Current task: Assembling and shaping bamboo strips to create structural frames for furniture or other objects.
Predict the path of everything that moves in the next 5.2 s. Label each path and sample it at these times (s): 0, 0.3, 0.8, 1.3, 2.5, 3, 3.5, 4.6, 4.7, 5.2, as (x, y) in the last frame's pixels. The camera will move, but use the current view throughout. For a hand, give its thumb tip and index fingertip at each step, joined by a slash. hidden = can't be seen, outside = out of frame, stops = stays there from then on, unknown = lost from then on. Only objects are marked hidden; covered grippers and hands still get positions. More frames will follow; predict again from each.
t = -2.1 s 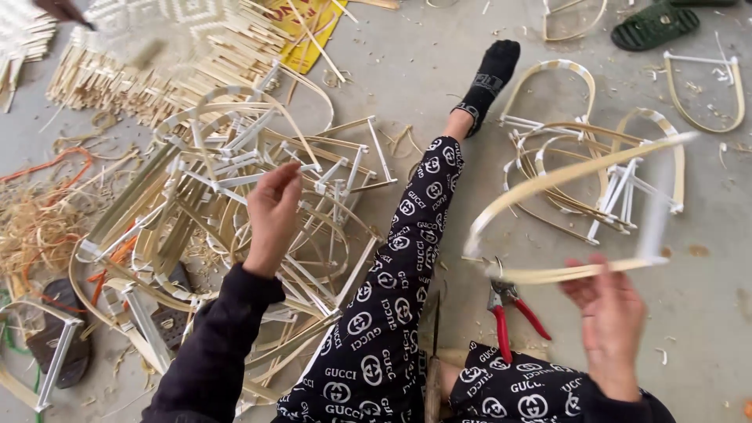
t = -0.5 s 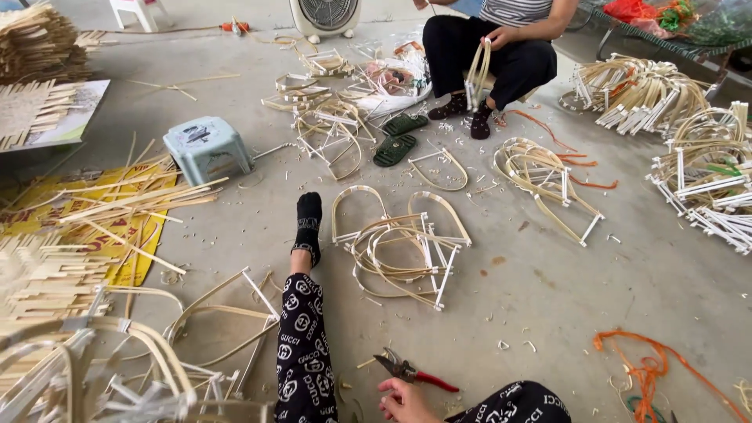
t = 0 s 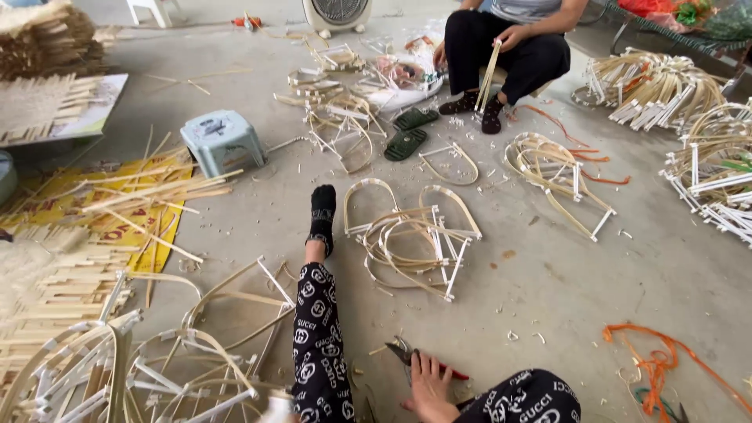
U-shaped bamboo frame with white crossbar: hidden hidden outside outside outside (325, 422) (303, 411) outside outside outside
red-handled pruning shears: (416, 362) (410, 366) (379, 390) outside (342, 408) (373, 364) (385, 369) (394, 391) (419, 373) outside
right hand: (403, 407)/(417, 354) (408, 391)/(420, 351) (382, 394)/(385, 374) (363, 419)/(348, 380) outside/(354, 400) (358, 366)/(360, 350) (360, 401)/(363, 375) (387, 405)/(384, 367) (401, 384)/(407, 347) outside/(335, 412)

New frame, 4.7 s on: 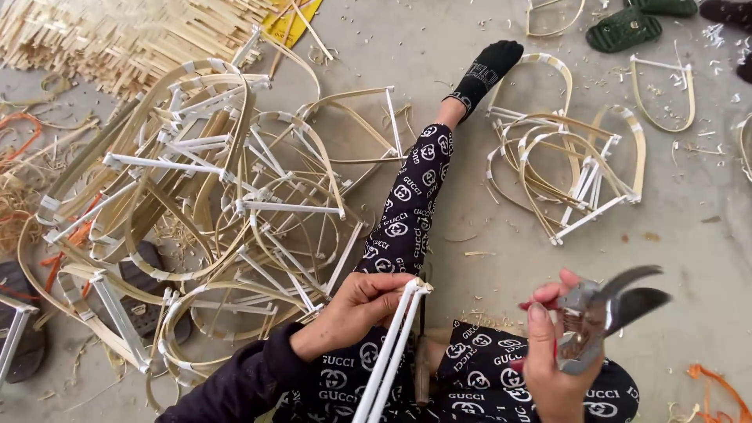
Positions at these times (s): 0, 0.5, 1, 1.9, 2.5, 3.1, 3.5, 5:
U-shaped bamboo frame with white crossbar: (389, 358) (366, 361) (362, 372) (345, 362) (403, 354) (345, 279) (431, 232) (432, 294)
red-handled pruning shears: (582, 320) (435, 315) (423, 336) (423, 295) (439, 314) (469, 278) (482, 265) (482, 265)
left hand: (406, 297)/(427, 285) (384, 300)/(401, 285) (380, 316)/(403, 305) (388, 283)/(405, 278) (413, 289)/(430, 286) (363, 203)/(370, 181) (343, 185)/(344, 155) (387, 223)/(422, 233)
right hand: (535, 308)/(564, 277) (431, 326)/(436, 281) (426, 360)/(420, 298) (411, 306)/(414, 270) (428, 328)/(430, 289) (450, 295)/(465, 264) (451, 315)/(454, 282) (430, 307)/(411, 292)

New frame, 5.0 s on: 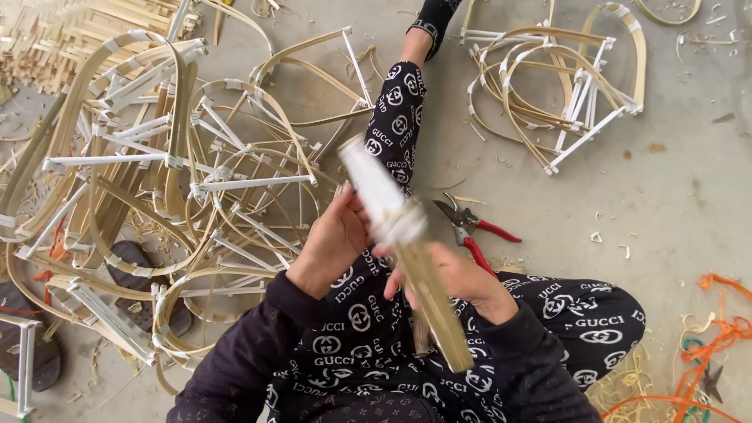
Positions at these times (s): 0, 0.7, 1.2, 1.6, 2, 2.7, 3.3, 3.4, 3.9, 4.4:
U-shaped bamboo frame with white crossbar: (405, 253) (291, 280) (323, 319) (336, 348) stops
wooden-handled knife: (421, 320) (421, 320) (448, 311) (412, 365) (407, 368) (396, 364) (401, 357) stops
left hand: (341, 184)/(386, 187) (365, 292)/(378, 257) (334, 283)/(347, 258) (339, 296)/(356, 275) (345, 294)/(361, 287) (344, 297)/(359, 291) (342, 302)/(357, 297) (342, 305)/(357, 300) stops
right hand: (404, 267)/(384, 254) (412, 242)/(428, 221) (424, 258)/(416, 246) (374, 306)/(365, 276) (366, 309)/(359, 275) (356, 316)/(356, 286) (363, 311)/(356, 294) (364, 309)/(354, 301) (366, 309)/(359, 312) (367, 311)/(357, 298)

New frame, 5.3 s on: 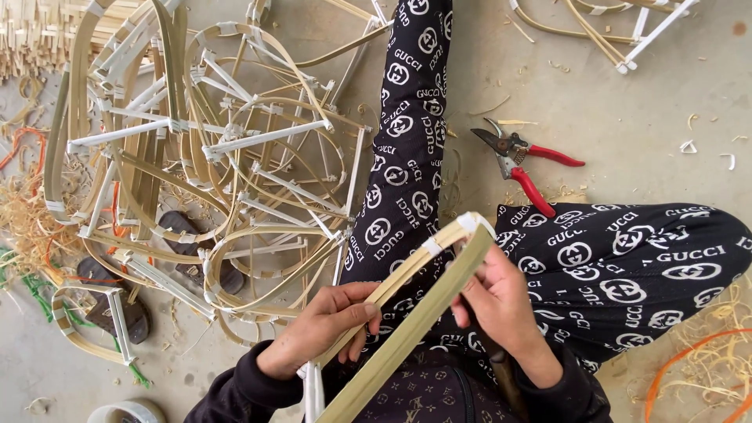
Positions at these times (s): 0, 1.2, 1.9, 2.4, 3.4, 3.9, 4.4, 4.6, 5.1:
U-shaped bamboo frame with white crossbar: (390, 323) (424, 278) (427, 331) (430, 319) (434, 331) (466, 310) (456, 299) (459, 305) (439, 287)
wooden-handled knife: (491, 343) (436, 352) (457, 348) (451, 343) (495, 339) (459, 345) (440, 348) (446, 341) (436, 349)
left hand: (372, 307)/(394, 291) (382, 265)/(405, 257) (367, 299)/(391, 295) (361, 295)/(383, 289) (363, 294)/(385, 294) (377, 274)/(402, 263) (377, 269)/(400, 260) (378, 270)/(401, 261) (388, 262)/(412, 254)
right hand: (457, 267)/(451, 259) (388, 330)/(390, 300) (414, 309)/(415, 286) (413, 300)/(410, 270) (456, 267)/(459, 250) (414, 300)/(412, 275) (392, 316)/(384, 270) (408, 301)/(402, 277) (382, 326)/(389, 283)

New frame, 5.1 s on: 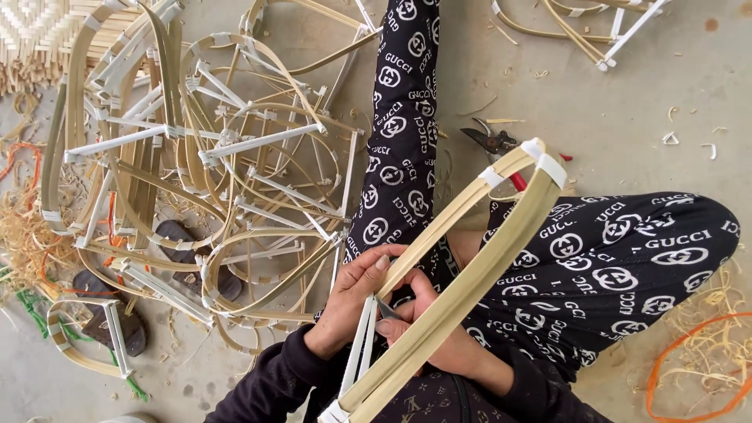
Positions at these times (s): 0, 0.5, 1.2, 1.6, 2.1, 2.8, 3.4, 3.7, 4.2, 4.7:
U-shaped bamboo frame with white crossbar: (435, 282) (428, 284) (453, 294) (449, 293) (425, 318) (448, 332) (393, 325) (376, 320) (386, 325) (386, 330)
wooden-handled knife: (435, 344) (435, 347) (435, 340) (430, 342) (472, 341) (456, 348) (477, 346) (473, 352) (458, 350) (460, 354)
left hand: (382, 260)/(406, 251) (384, 260)/(409, 254) (374, 264)/(397, 255) (373, 263)/(395, 256) (375, 285)/(396, 285) (376, 296)/(388, 308) (358, 317)/(373, 331) (372, 305)/(388, 308) (378, 304)/(386, 306) (382, 307)/(393, 307)
right hand: (380, 324)/(386, 281) (396, 311)/(392, 273) (391, 306)/(380, 261) (385, 314)/(378, 263) (425, 278)/(428, 259) (407, 309)/(412, 275) (428, 288)/(438, 274) (424, 293)/(420, 275) (403, 310)/(404, 281) (407, 319)/(410, 295)

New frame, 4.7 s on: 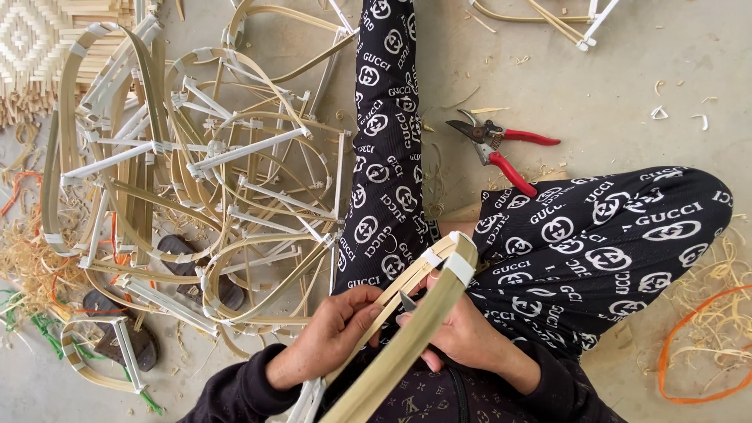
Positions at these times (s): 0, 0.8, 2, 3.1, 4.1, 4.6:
U-shaped bamboo frame with white crossbar: (385, 331) (397, 342) (375, 353) (370, 350) (366, 322) (357, 298)
wooden-handled knife: (458, 350) (463, 345) (455, 358) (459, 344) (475, 333) (491, 322)
left hand: (379, 309)/(391, 308) (370, 323)/(381, 320) (341, 354)/(352, 339) (340, 347)/(348, 333) (361, 316)/(379, 300) (355, 301)/(362, 288)
right hand: (404, 319)/(406, 295) (404, 313)/(400, 300) (397, 335)/(392, 313) (401, 325)/(397, 302) (412, 303)/(407, 258) (439, 259)/(433, 216)

